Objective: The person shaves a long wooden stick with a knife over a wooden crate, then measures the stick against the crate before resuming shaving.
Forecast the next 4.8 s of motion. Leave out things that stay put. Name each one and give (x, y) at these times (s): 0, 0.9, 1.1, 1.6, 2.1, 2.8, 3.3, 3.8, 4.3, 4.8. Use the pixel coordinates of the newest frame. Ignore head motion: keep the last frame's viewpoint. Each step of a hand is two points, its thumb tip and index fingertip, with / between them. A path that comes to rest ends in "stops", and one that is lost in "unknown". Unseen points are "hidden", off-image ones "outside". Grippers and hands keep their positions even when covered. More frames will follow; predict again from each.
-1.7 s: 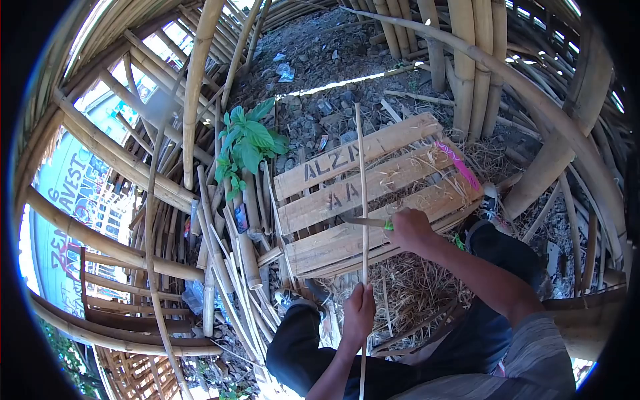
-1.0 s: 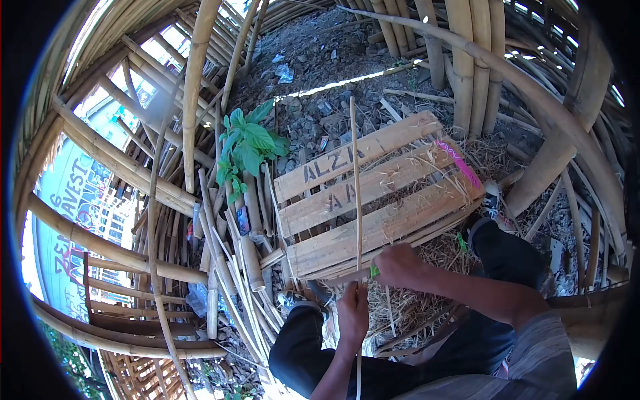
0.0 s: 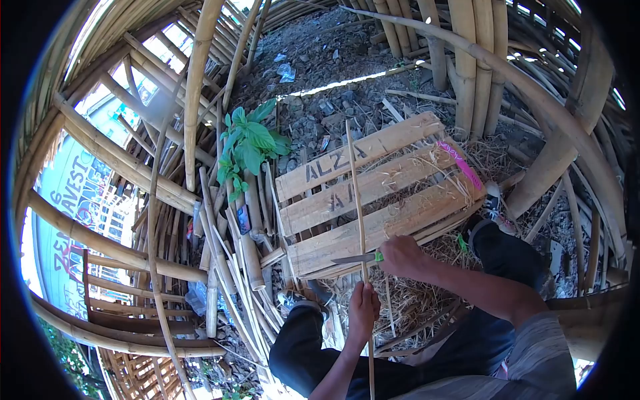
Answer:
long thin bamboo stick: (363, 255) (365, 247) (362, 246) (369, 248) (385, 247) (388, 248) (396, 245) (387, 244) (375, 233) (373, 238)
knife with green handle: (372, 257) (371, 270) (372, 251) (376, 252) (389, 230) (413, 183) (418, 176) (411, 188) (398, 206) (401, 193)
left hand: (367, 284)/(372, 294) (371, 287)/(369, 292) (367, 283)/(367, 288) (374, 287)/(373, 291) (384, 290)/(383, 296) (383, 297)/(387, 307) (390, 301)/(392, 313) (383, 296)/(386, 307) (375, 290)/(377, 301) (375, 288)/(374, 298)
right hand: (382, 259)/(390, 255) (385, 261)/(393, 259) (382, 250)/(387, 249) (385, 254)/(391, 252) (399, 233)/(411, 232) (416, 195)/(425, 197) (420, 188)/(428, 191) (414, 199)/(422, 200) (405, 219)/(410, 216) (408, 205)/(415, 205)

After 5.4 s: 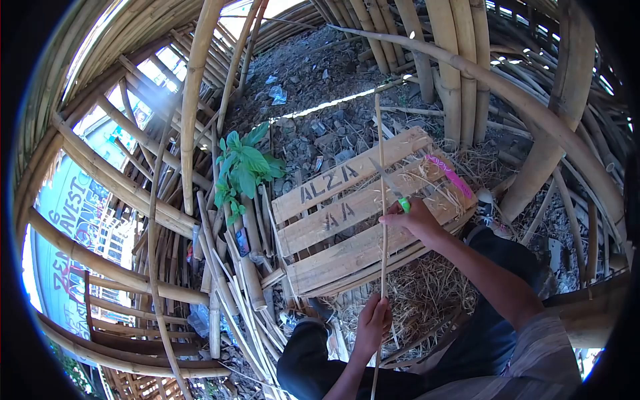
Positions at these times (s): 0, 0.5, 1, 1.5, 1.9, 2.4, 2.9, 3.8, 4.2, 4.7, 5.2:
long thin bamboo stick: (385, 243) (391, 241) (396, 246) (374, 263) (403, 241) (387, 236) (337, 223) (269, 237) (291, 205) (315, 238) (352, 266)
knife with green handle: (399, 197) (403, 198) (407, 192) (377, 239) (421, 177) (403, 185) (388, 205) (376, 230) (375, 262) (391, 229) (374, 275)
left hand: (384, 300)/(388, 309) (386, 296)/(395, 305) (390, 299)/(399, 308) (371, 292)/(383, 298) (389, 301)/(400, 305) (374, 310)/(381, 311) (262, 322)/(263, 319) (263, 265)/(264, 259) (332, 254)/(337, 252) (322, 268)/(329, 270) (355, 286)/(362, 294)
right hand: (383, 218)/(391, 219) (390, 214)/(397, 220) (394, 204)/(397, 211) (370, 251)/(373, 257) (409, 186)/(403, 193) (390, 197)/(391, 205) (403, 199)/(388, 184) (370, 245)/(369, 240) (367, 271)/(364, 279) (384, 235)/(390, 243) (375, 281)/(387, 276)

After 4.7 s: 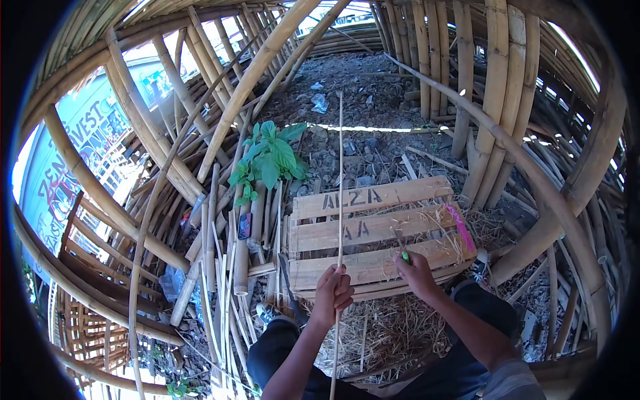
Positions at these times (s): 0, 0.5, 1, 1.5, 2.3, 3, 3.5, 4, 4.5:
long thin bamboo stick: (340, 240) (360, 277) (365, 279) (362, 278) (369, 282) (376, 283) (369, 283) (380, 285) (389, 288)
knife with green handle: (404, 253) (373, 291) (375, 289) (364, 304) (367, 309) (387, 265) (372, 295) (385, 273) (401, 254)
left hand: (337, 268)/(343, 272) (357, 295)/(362, 304) (363, 302)/(362, 311) (362, 304)/(361, 314) (367, 309)/(366, 318) (375, 317)/(370, 325) (368, 316)/(367, 325) (376, 333)/(374, 340) (379, 349)/(376, 356)
right hand: (397, 257)/(399, 266) (373, 297)/(383, 296) (378, 289)/(389, 292) (371, 303)/(379, 304) (376, 312)/(382, 310) (391, 272)/(398, 273) (379, 301)/(387, 300) (390, 280)/(398, 281) (404, 264)/(412, 266)

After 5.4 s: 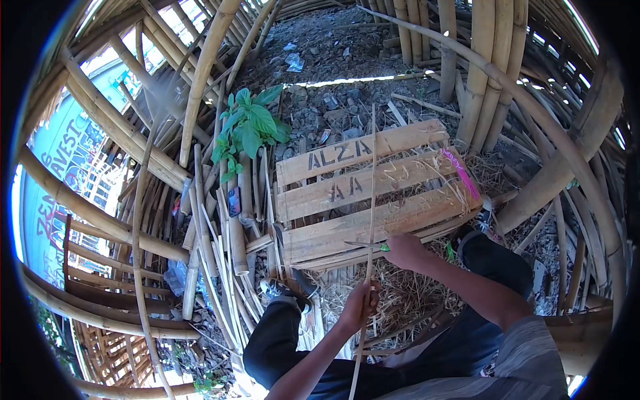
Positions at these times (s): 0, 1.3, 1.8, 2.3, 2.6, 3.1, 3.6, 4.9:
long thin bamboo stick: (371, 247) (377, 251) (383, 258) (386, 265) (390, 272) (381, 283) (378, 286) (376, 287)
knife with green handle: (380, 247) (373, 271) (383, 278) (380, 290) (389, 262) (379, 297) (377, 304) (377, 294)
left hand: (364, 280)/(378, 287) (376, 299)/(377, 317) (379, 313)/(375, 330) (382, 323)/(378, 340) (380, 335)/(378, 351) (375, 358)/(374, 373) (374, 357)/(376, 371) (371, 366)/(371, 379)
right hand: (385, 253)/(396, 250) (385, 273)/(392, 270) (394, 279)/(400, 274) (394, 289)/(403, 284) (399, 269)/(407, 266) (397, 294)/(406, 290) (398, 306)/(403, 301) (395, 292)/(401, 289)

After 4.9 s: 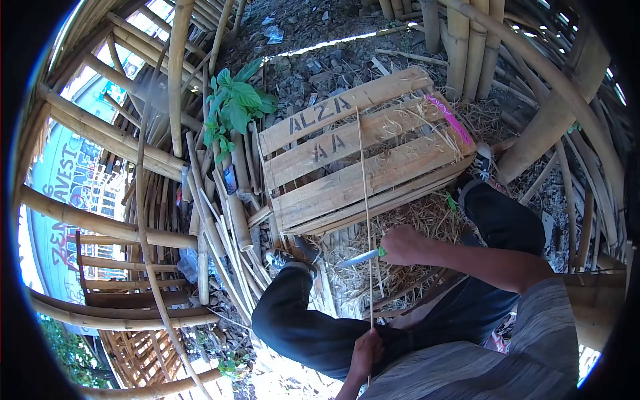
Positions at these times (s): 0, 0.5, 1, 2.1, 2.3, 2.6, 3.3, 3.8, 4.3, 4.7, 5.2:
long thin bamboo stick: (370, 245) (364, 252) (363, 266) (311, 272) (248, 223) (182, 180) (304, 165) (314, 142) (295, 164) (294, 168) (325, 156)
knife with green handle: (376, 253) (378, 221) (371, 250) (383, 153) (395, 133) (385, 135) (402, 140) stops
left hand: (372, 329)/(372, 344) (365, 343)/(367, 357) (368, 357)/(370, 369) (332, 373)/(341, 384) (290, 351)/(303, 360) (217, 257)/(228, 275) (256, 201)/(249, 202) (214, 222)/(195, 215) (210, 215)/(213, 205) (204, 223)/(207, 217) (208, 223)/(213, 218)
right hand: (390, 249)/(396, 245) (392, 225)/(399, 225) (387, 245)/(394, 244) (397, 165)/(404, 161) (402, 147)/(408, 138) (381, 130)/(383, 106) (429, 110)/(424, 75) (464, 91)/(463, 86) (460, 100)/(460, 92) (474, 91)/(474, 82) (488, 80)/(483, 76)

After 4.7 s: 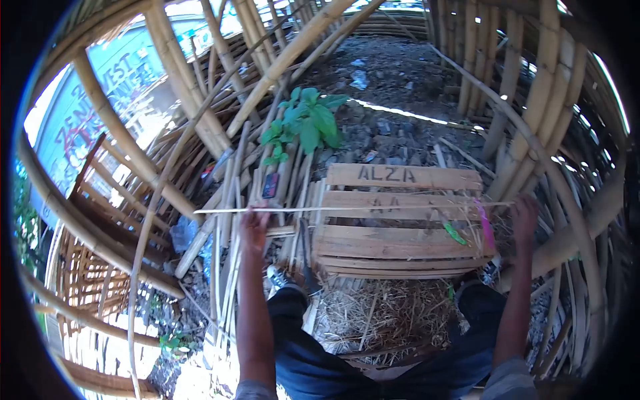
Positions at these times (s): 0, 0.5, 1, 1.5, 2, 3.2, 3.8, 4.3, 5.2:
long thin bamboo stick: (365, 208) (394, 211) (399, 210) (380, 206) (377, 207) (392, 220) (391, 220) (398, 204) (400, 217)
left hand: (249, 209)/(253, 206) (249, 211)/(255, 210) (250, 212)/(257, 209) (247, 214)/(254, 213) (245, 212)/(250, 208) (248, 228)/(247, 224) (227, 229)/(224, 225) (224, 227)/(218, 225) (219, 226)/(210, 221)
right hand: (513, 207)/(517, 200) (527, 202)/(525, 198) (526, 203)/(523, 201) (524, 205)/(523, 201) (512, 206)/(522, 187) (520, 211)/(518, 207) (527, 211)/(532, 204) (524, 210)/(531, 209) (531, 208)/(538, 204)

